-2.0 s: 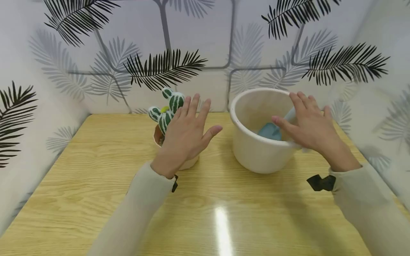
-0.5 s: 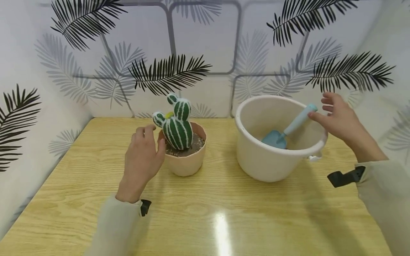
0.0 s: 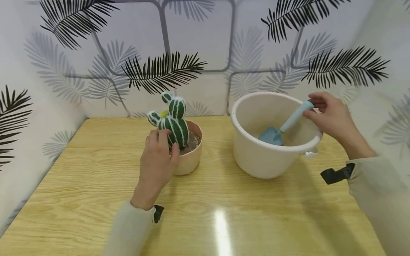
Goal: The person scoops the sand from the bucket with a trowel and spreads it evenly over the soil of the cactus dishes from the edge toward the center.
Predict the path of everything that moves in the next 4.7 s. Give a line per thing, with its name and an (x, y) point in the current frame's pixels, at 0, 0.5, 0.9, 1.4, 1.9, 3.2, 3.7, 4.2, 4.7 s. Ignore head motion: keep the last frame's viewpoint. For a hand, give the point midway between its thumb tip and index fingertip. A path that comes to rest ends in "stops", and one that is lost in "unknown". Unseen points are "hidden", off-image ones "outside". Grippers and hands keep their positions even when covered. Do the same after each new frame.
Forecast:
light blue trowel: (284, 129) (281, 129) (280, 128) (279, 124) (279, 122) (280, 116) (276, 121) (270, 124) (280, 120)
left hand: (176, 138) (197, 136) (212, 129) (233, 122) (237, 121) stops
right hand: (298, 104) (291, 107) (283, 110) (279, 111) (277, 112) (282, 101) (278, 108) (274, 110) (284, 103)

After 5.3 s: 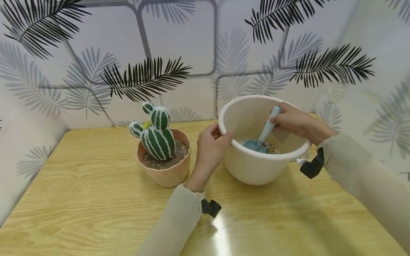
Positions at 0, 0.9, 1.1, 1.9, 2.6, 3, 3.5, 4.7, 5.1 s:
light blue trowel: (264, 135) (260, 136) (259, 136) (260, 128) (265, 119) (268, 115) (269, 112) (269, 104) (265, 104)
right hand: (266, 120) (262, 119) (262, 116) (268, 108) (280, 102) (284, 99) (287, 97) (289, 91) (284, 90)

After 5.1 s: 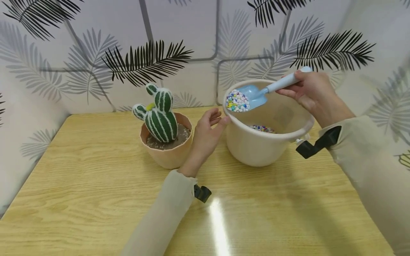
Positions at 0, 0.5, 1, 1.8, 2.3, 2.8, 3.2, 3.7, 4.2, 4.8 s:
light blue trowel: (267, 90) (261, 88) (252, 90) (235, 93) (225, 96) (221, 101) (220, 100) (219, 100) (217, 104) (216, 105)
left hand: (223, 114) (207, 116) (176, 125) (141, 131) (149, 126) (152, 132) stops
right hand: (285, 76) (282, 74) (274, 75) (257, 78) (246, 81) (241, 86) (241, 85) (240, 83) (236, 87) (237, 87)

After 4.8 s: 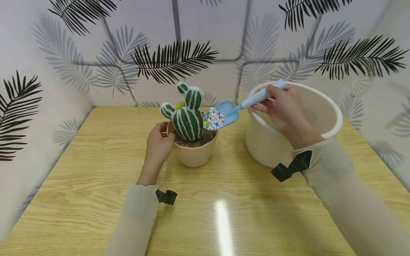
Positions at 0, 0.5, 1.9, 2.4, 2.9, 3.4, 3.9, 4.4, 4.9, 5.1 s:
left hand: (174, 128) (175, 125) (184, 134) (187, 135) (184, 133) (187, 136) stops

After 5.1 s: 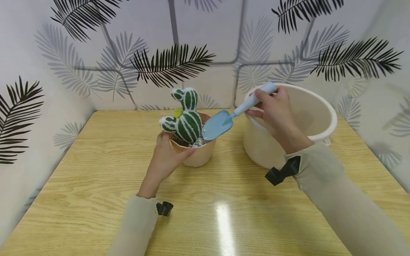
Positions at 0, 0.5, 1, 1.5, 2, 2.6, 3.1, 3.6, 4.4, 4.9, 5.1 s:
light blue trowel: (234, 113) (233, 113) (235, 115) (234, 115) (237, 113) (239, 112) (243, 111) (249, 110) (258, 103) (275, 96) (284, 95)
left hand: (188, 137) (189, 136) (191, 137) (191, 136) (191, 137) (185, 134) (183, 133) (182, 138) (203, 150) (216, 137) (223, 133)
right hand: (256, 92) (255, 91) (253, 91) (253, 90) (257, 90) (261, 88) (267, 87) (275, 87) (288, 82) (306, 79) (315, 78)

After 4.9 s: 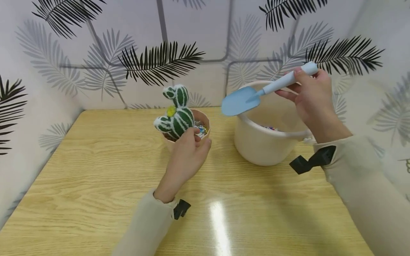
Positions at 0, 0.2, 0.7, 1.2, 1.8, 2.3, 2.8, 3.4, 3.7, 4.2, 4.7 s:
light blue trowel: (263, 91) (272, 89) (285, 87) (285, 91) (285, 99) (280, 109) (280, 114) (279, 121) (279, 122) (281, 118) (287, 108)
white plastic bucket: (272, 125) (272, 125) (272, 125) (272, 125) (273, 125) (273, 125) (275, 125) (277, 123) stops
left hand: (206, 133) (213, 129) (231, 115) (241, 112) (243, 113) (243, 116) (244, 120) (247, 120) stops
right hand: (292, 73) (301, 72) (315, 71) (314, 70) (307, 74) (296, 85) (293, 90) (286, 98) (282, 101) (286, 98) (293, 92)

